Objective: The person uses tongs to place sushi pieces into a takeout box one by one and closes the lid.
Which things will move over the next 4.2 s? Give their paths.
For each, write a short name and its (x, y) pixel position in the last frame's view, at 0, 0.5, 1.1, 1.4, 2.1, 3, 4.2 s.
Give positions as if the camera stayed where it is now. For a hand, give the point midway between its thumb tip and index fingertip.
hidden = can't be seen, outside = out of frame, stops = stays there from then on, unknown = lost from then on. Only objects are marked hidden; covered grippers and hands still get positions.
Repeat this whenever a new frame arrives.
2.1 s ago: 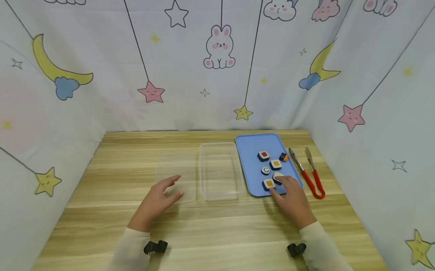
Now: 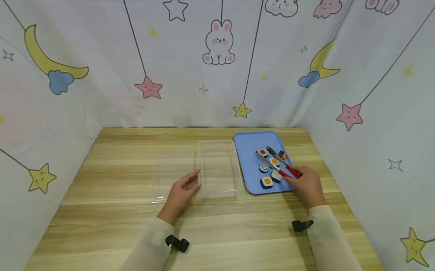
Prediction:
red-handled metal tongs: (281, 164) (281, 164) (281, 164) (278, 160) (239, 156) (227, 158) (288, 157)
square sushi roll with red center: (262, 154) (261, 153) (261, 154) (256, 148) (215, 149) (207, 156) (207, 157)
right hand: (283, 172) (283, 171) (283, 172) (279, 168) (243, 162) (229, 162) (289, 164)

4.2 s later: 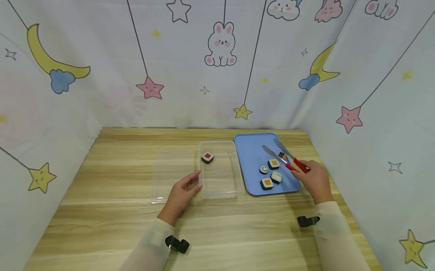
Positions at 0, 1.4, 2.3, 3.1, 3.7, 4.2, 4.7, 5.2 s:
red-handled metal tongs: (289, 158) (298, 167) (248, 157) (238, 158) (235, 157) (236, 156) (235, 156) (253, 150)
orange roe-topped sushi: (283, 157) (282, 155) (225, 148) (220, 155) stops
right hand: (289, 166) (300, 174) (252, 163) (242, 163) (238, 162) (240, 160) (237, 160) (256, 156)

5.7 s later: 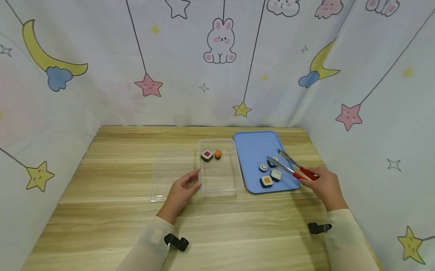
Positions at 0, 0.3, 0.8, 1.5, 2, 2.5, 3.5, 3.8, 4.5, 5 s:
red-handled metal tongs: (294, 167) (295, 170) (295, 171) (292, 166) (278, 155) (246, 155) (228, 165) (227, 165) (237, 158) (274, 157)
square sushi roll with orange center: (273, 162) (273, 162) (273, 161) (271, 155) (255, 144) (221, 149) (207, 165) stops
right hand: (297, 174) (297, 177) (296, 177) (294, 173) (281, 162) (251, 161) (233, 168) (232, 168) (241, 162) (277, 163)

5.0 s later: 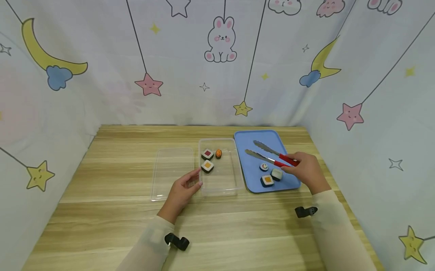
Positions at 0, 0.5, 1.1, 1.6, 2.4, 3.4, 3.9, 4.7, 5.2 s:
red-handled metal tongs: (275, 157) (290, 172) (287, 172) (287, 172) (274, 154) (238, 160) (239, 159) (240, 157) (275, 154)
small round white sushi roll: (264, 167) (264, 167) (264, 166) (264, 165) (248, 147) (218, 161) (220, 161) (221, 165) (221, 165)
right hand: (278, 162) (293, 177) (291, 178) (291, 177) (279, 161) (242, 162) (242, 160) (245, 159) (280, 160)

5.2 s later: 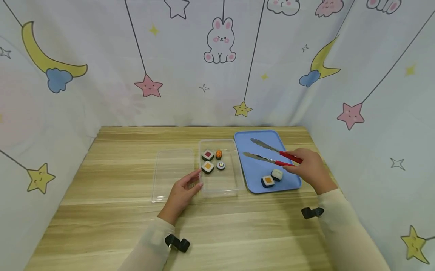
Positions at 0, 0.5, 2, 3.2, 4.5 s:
red-handled metal tongs: (275, 154) (303, 182) (300, 177) (236, 171) (248, 164)
square sushi roll with pale green center: (277, 175) (277, 175) (273, 164) (209, 172) (208, 179)
right hand: (280, 160) (306, 187) (303, 181) (242, 172) (253, 167)

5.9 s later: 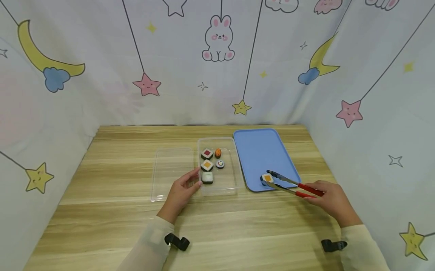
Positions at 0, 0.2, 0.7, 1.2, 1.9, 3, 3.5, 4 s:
red-handled metal tongs: (296, 187) (294, 185) (287, 169) (257, 162) (242, 164) (267, 145) (303, 158) (304, 163)
square sushi roll with orange center: (267, 179) (266, 176) (258, 160) (227, 161) (219, 170) (221, 173) stops
right hand: (299, 191) (297, 188) (291, 173) (261, 165) (246, 165) (270, 152) (301, 164) (303, 170)

